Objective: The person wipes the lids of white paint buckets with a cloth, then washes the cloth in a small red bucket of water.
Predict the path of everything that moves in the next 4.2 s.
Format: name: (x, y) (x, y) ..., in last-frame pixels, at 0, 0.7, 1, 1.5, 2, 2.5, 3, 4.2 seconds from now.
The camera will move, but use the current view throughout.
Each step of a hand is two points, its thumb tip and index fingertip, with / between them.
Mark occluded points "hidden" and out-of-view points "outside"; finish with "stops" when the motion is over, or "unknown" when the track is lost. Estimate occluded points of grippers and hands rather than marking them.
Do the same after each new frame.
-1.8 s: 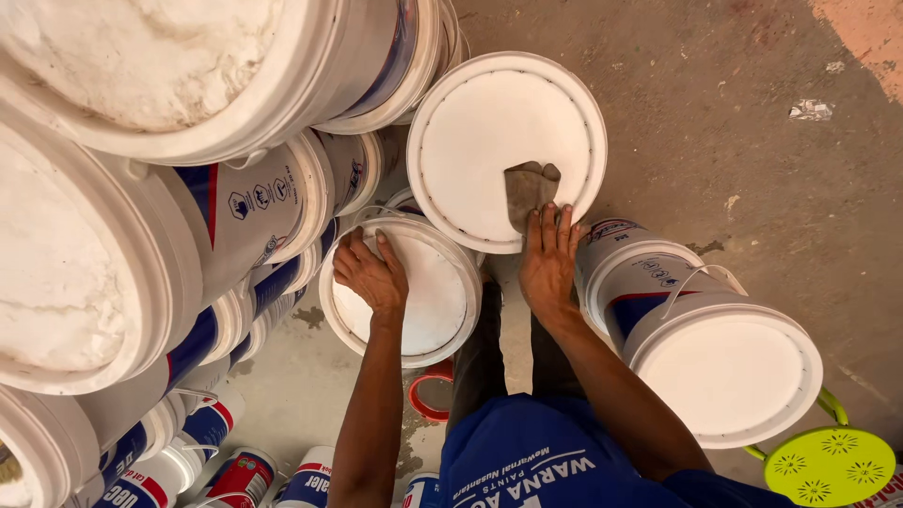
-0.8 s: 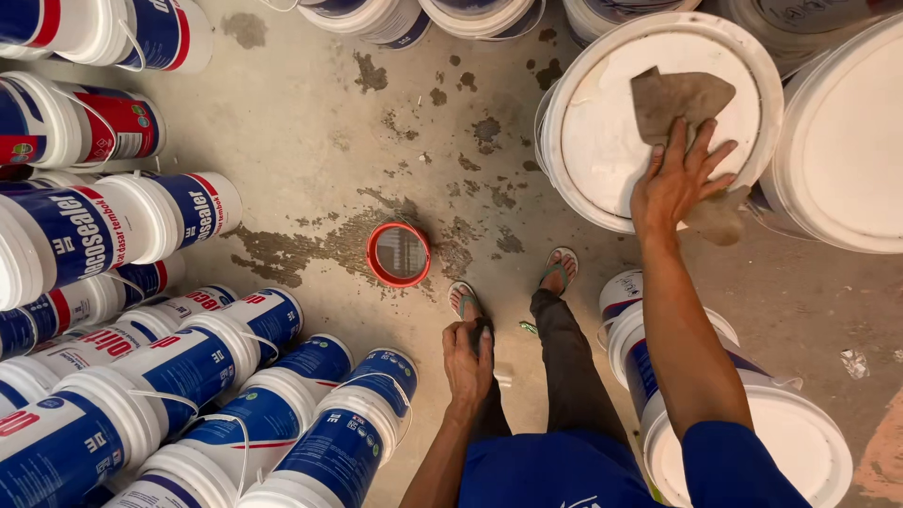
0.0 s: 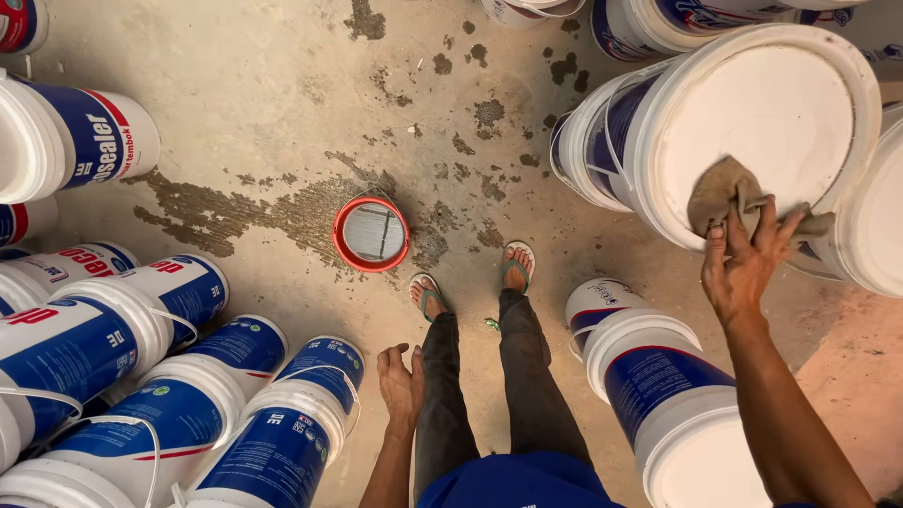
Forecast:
grey-brown cloth: (731, 198) (372, 231) (381, 240) (390, 240) (387, 240) (389, 244) (390, 237) (386, 235)
left hand: (418, 353)/(411, 348) (367, 252)/(375, 251) (367, 234)/(370, 237) (372, 237)/(378, 237) (378, 239)/(377, 236) (366, 239)/(377, 239) (384, 241)/(393, 238) (383, 235)/(390, 234)
right hand: (716, 232)/(722, 208) (378, 228)/(375, 229) (378, 240)/(374, 233) (374, 229)/(381, 232) (388, 242)/(388, 238) (376, 243)/(375, 229) (386, 242)/(377, 235) (379, 236)/(383, 228)

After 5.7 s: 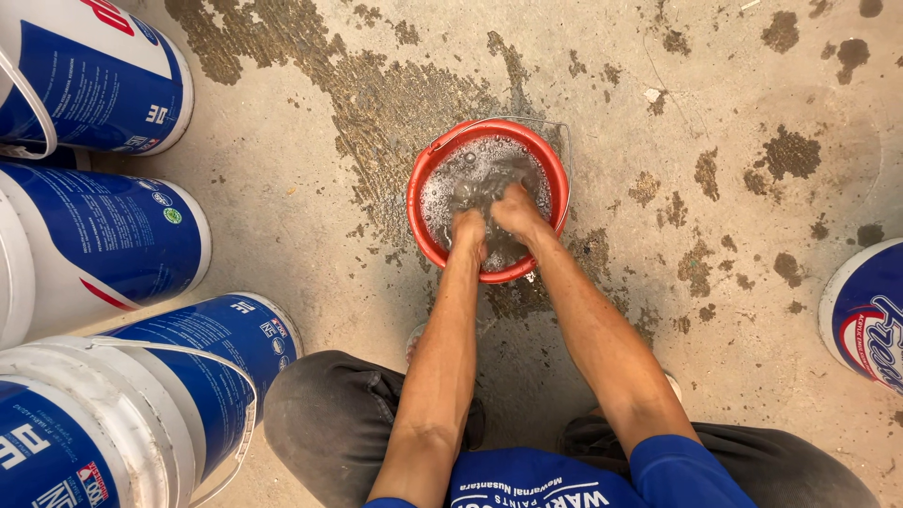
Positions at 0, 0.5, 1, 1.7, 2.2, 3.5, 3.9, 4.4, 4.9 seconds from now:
grey-brown cloth: (490, 200) (481, 209) (476, 192) (452, 203) (460, 192) outside hidden hidden hidden
left hand: (484, 208)/(481, 209) (471, 184)/(480, 195) (465, 179)/(483, 205) (458, 180)/(477, 185) (454, 212)/(450, 206) unknown
right hand: (480, 213)/(483, 214) (475, 177)/(478, 201) (475, 171)/(475, 199) (467, 215)/(444, 157) (466, 198)/(472, 205) outside unknown

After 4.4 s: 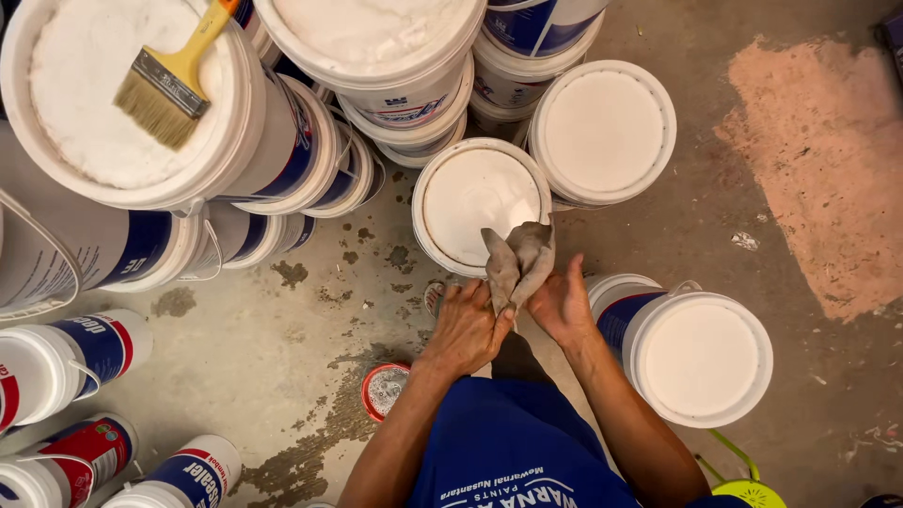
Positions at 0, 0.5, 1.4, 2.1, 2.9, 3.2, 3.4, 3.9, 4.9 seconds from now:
grey-brown cloth: (516, 262) (601, 219) (612, 104) (575, 114) (630, 103) (607, 159) (659, 142) (642, 176) (584, 147)
left hand: (513, 310)/(483, 336) (556, 204)/(557, 171) (563, 191)/(564, 190) (516, 186)/(516, 185) (507, 193)/(507, 193) (497, 197)/(497, 196) (496, 199)/(496, 199) (482, 213)/(482, 212) (478, 222)/(479, 224)
right hand: (570, 252)/(524, 250) (644, 221)/(632, 210) (554, 113)/(577, 98) (535, 117)/(532, 93) (575, 97)/(607, 88) (588, 195)/(580, 178) (645, 163)/(641, 151) (611, 191)/(610, 196) (551, 149)/(556, 126)

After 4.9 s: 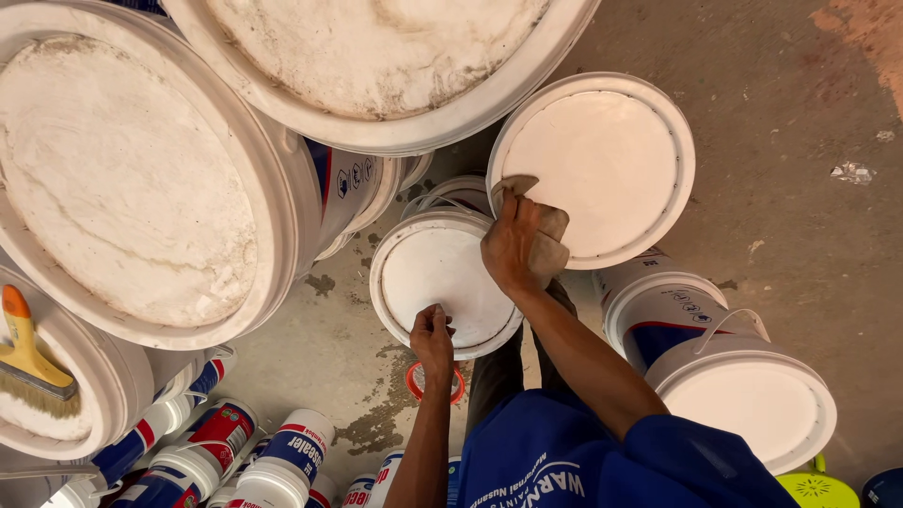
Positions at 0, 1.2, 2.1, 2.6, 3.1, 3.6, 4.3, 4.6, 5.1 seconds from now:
grey-brown cloth: (538, 230) (605, 222) (483, 279) (445, 294) (464, 300) stops
white paint bucket with lid: (591, 171) (591, 171) (591, 171) (591, 171) (590, 174) (649, 187) outside outside outside
left hand: (437, 310)/(440, 307) (446, 306)/(449, 303) (465, 306)/(463, 295) (457, 249)/(432, 238) (538, 126)/(501, 144) (595, 149)/(530, 162) outside outside outside
right hand: (504, 219)/(503, 194) (607, 225)/(590, 196) (490, 282)/(482, 260) (654, 220)/(676, 209) (673, 177)/(662, 201) (734, 194)/(697, 221) outside outside outside

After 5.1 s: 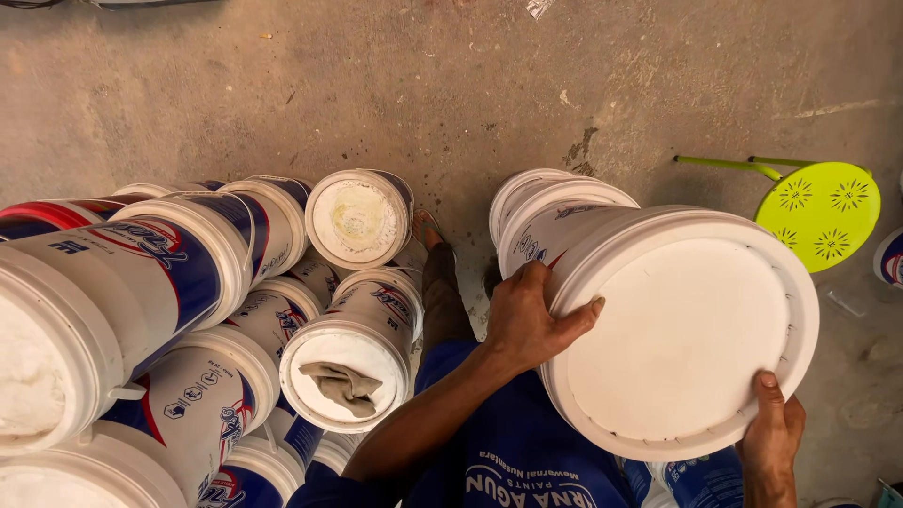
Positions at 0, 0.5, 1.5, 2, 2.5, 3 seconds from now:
white paint bucket with lid: (674, 332) (658, 328) (640, 390) (714, 481) outside outside
stack of white and blue paint buckets: (543, 219) (543, 219) (639, 270) (684, 294) hidden hidden
left hand: (595, 307)/(547, 290) (566, 309)/(533, 290) (539, 340)/(530, 318) (783, 425)/(779, 385) outside outside
right hand: (763, 372)/(755, 361) (774, 360)/(749, 382) (759, 354)/(741, 314) outside outside outside

